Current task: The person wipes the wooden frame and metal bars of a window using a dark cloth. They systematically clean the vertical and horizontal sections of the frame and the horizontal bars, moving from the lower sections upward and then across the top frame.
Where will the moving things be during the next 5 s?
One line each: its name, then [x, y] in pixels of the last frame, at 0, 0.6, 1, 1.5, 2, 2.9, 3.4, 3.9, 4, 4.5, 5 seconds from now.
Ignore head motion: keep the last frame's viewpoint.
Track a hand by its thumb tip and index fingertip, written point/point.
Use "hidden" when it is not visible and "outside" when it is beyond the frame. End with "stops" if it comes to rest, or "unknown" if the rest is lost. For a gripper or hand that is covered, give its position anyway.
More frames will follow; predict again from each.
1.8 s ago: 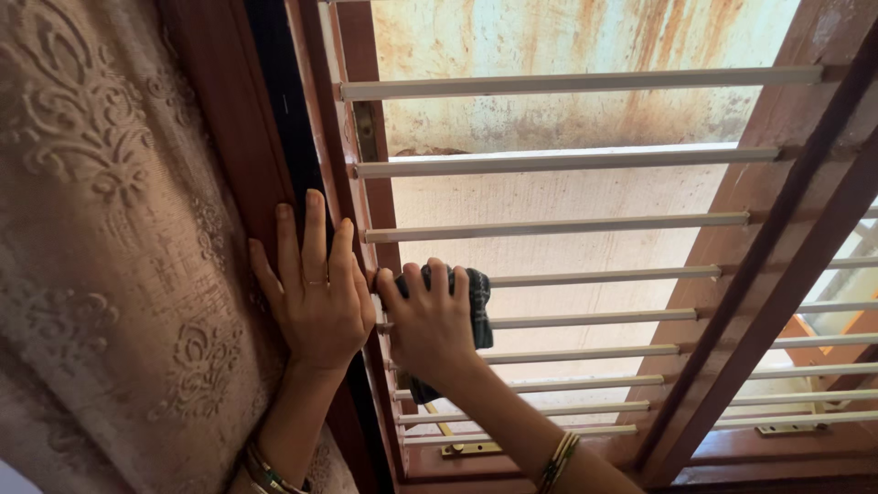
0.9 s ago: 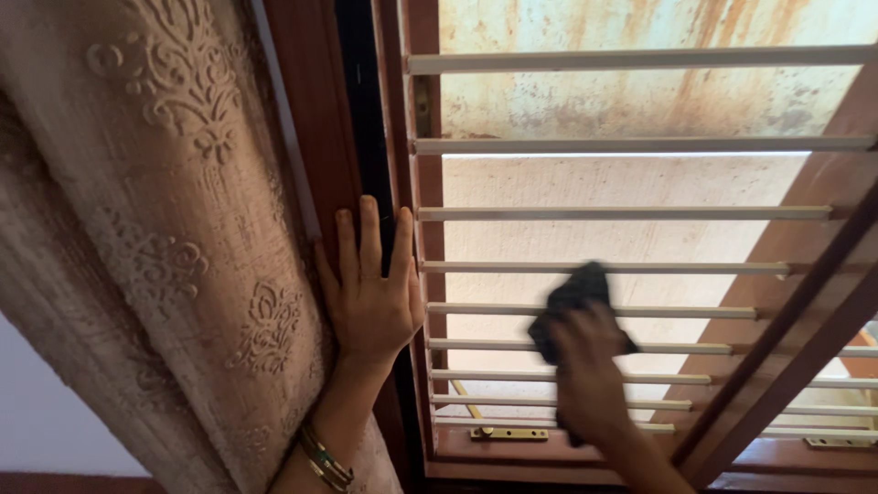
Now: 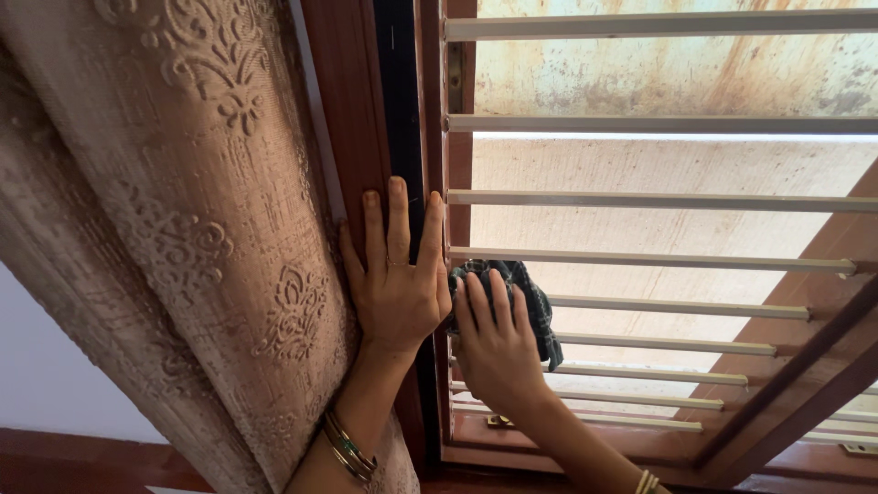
dark checked cloth: [516, 305] [534, 350] [734, 362] [562, 355] [712, 352] [538, 355] [497, 396] [503, 345] [495, 366] [492, 383] [701, 388]
right hand: [457, 339]/[464, 286] [526, 318]/[529, 298] [664, 313]/[691, 305] [562, 327]/[553, 298] [692, 328]/[715, 297] [542, 383]/[517, 345] [470, 358]/[475, 347] [468, 364]/[461, 324] [469, 341]/[466, 318] [467, 347]/[476, 330] [662, 352]/[679, 332]

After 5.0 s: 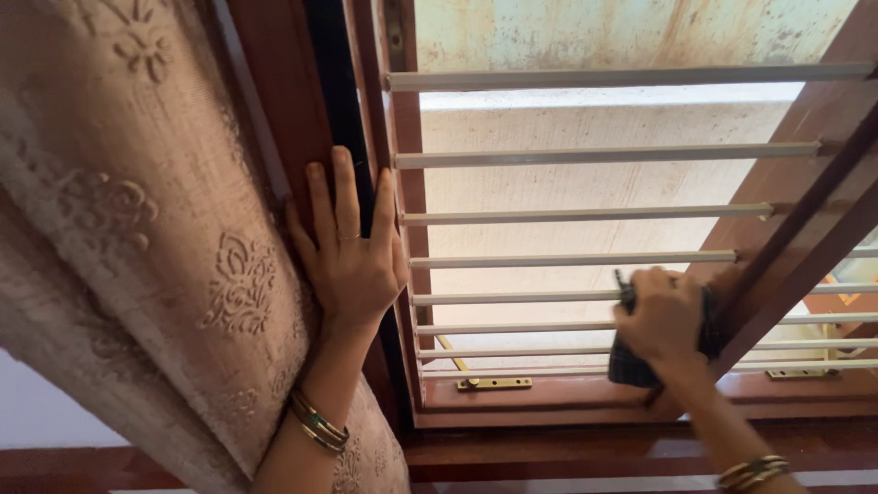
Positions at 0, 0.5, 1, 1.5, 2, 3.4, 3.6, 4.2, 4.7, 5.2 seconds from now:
dark checked cloth: [650, 338] [513, 349] [648, 309] [537, 337] [471, 383] [618, 340] [512, 349] [631, 334] [520, 345] [476, 364]
left hand: [382, 217]/[384, 170] [387, 220]/[391, 174] [396, 255]/[391, 216] [397, 260]/[401, 217] [401, 259]/[399, 216] [392, 258]/[394, 219] [394, 258]/[396, 219] [389, 260]/[392, 223] [400, 261]/[402, 221] [403, 267]/[404, 228]
right hand: [615, 307]/[629, 287] [517, 314]/[516, 303] [639, 301]/[646, 273] [528, 352]/[504, 318] [431, 345]/[444, 336] [562, 335]/[562, 317] [471, 341]/[460, 325] [634, 337]/[630, 303] [522, 388]/[503, 341] [439, 370]/[439, 347]

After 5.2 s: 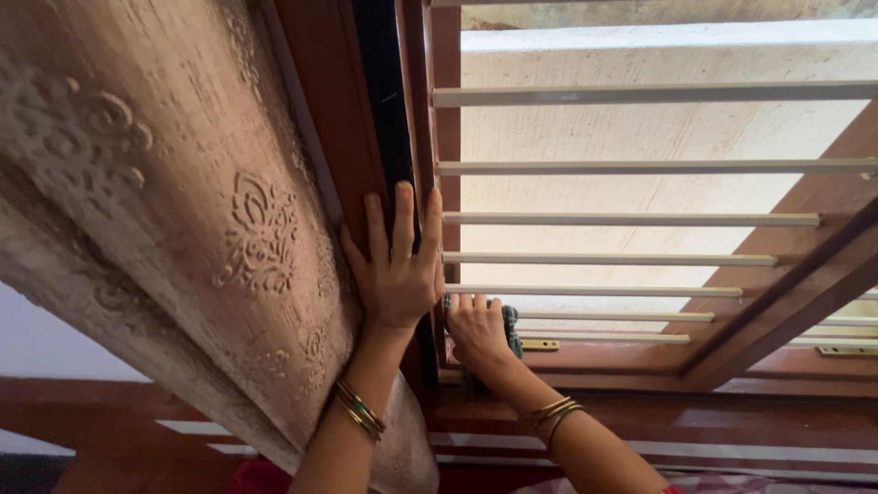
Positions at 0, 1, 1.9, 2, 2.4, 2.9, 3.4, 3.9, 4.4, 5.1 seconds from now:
dark checked cloth: [499, 332] [618, 338] [659, 334] [652, 339] [493, 350] [509, 349] [653, 361] [518, 375] [641, 351] [539, 383]
left hand: [431, 234]/[432, 192] [415, 241]/[416, 197] [414, 239]/[419, 195] [412, 237]/[418, 195] [422, 240]/[423, 196] [432, 235]/[435, 193] [422, 239]/[425, 199] stops
right hand: [462, 336]/[461, 313] [573, 333]/[562, 320] [652, 353]/[657, 309] [628, 369]/[647, 325] [485, 374]/[452, 340] [462, 338]/[467, 325] [604, 351]/[603, 341] [517, 356]/[505, 322] [633, 369]/[651, 333] [519, 386]/[515, 353]

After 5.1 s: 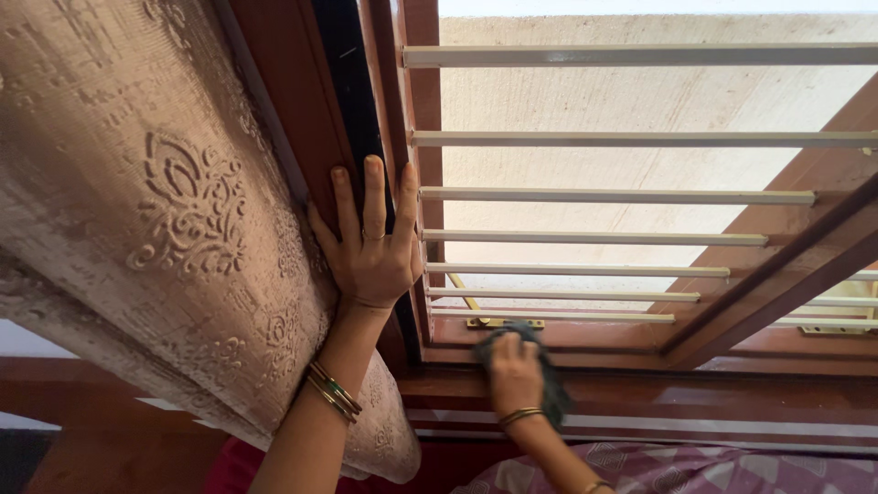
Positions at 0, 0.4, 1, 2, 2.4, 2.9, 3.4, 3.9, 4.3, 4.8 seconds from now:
dark checked cloth: [527, 362] [449, 354] [485, 362] [547, 361] [624, 372] outside hidden hidden hidden hidden
left hand: [401, 213]/[406, 166] [397, 212]/[402, 165] [400, 212]/[407, 166] [394, 207]/[397, 160] [395, 222]/[397, 173] [564, 100]/[575, 28] unknown
right hand: [506, 364]/[504, 332] [458, 363]/[445, 330] [487, 362]/[464, 337] [543, 365]/[548, 355] [603, 371]/[608, 335] unknown

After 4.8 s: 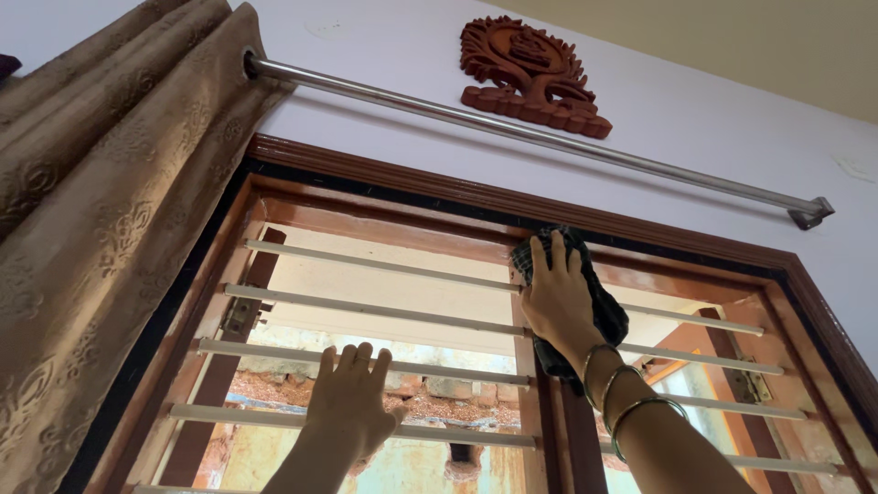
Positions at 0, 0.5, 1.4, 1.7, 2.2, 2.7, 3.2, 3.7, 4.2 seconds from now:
dark checked cloth: [573, 302] [592, 372] outside [611, 458] outside outside outside outside outside
left hand: [404, 409]/[380, 350] [408, 412]/[384, 357] outside/[415, 434] outside outside outside outside outside outside
right hand: [530, 288]/[541, 238] [540, 352]/[552, 307] outside/[575, 457] [569, 427]/[580, 372] outside outside outside outside outside

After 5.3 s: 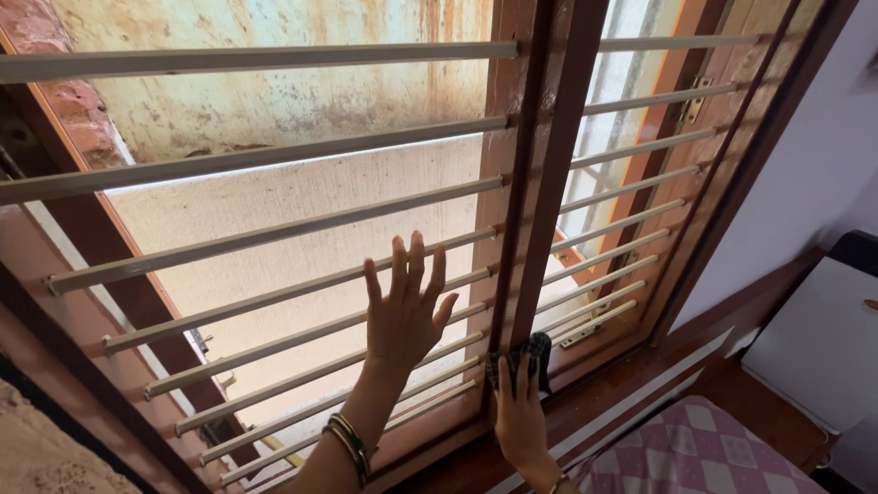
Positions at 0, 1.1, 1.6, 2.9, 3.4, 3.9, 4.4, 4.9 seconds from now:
dark checked cloth: [521, 365] [500, 420] [495, 465] [501, 427] [477, 448] [481, 463] outside outside
left hand: [458, 294]/[442, 245] [455, 299]/[433, 264] stops
right hand: [492, 390]/[501, 354] [500, 403]/[517, 384] [510, 446]/[507, 427] [502, 403]/[514, 390] [486, 427]/[493, 413] [489, 430]/[505, 408] [464, 478]/[449, 450] [465, 482]/[442, 461]

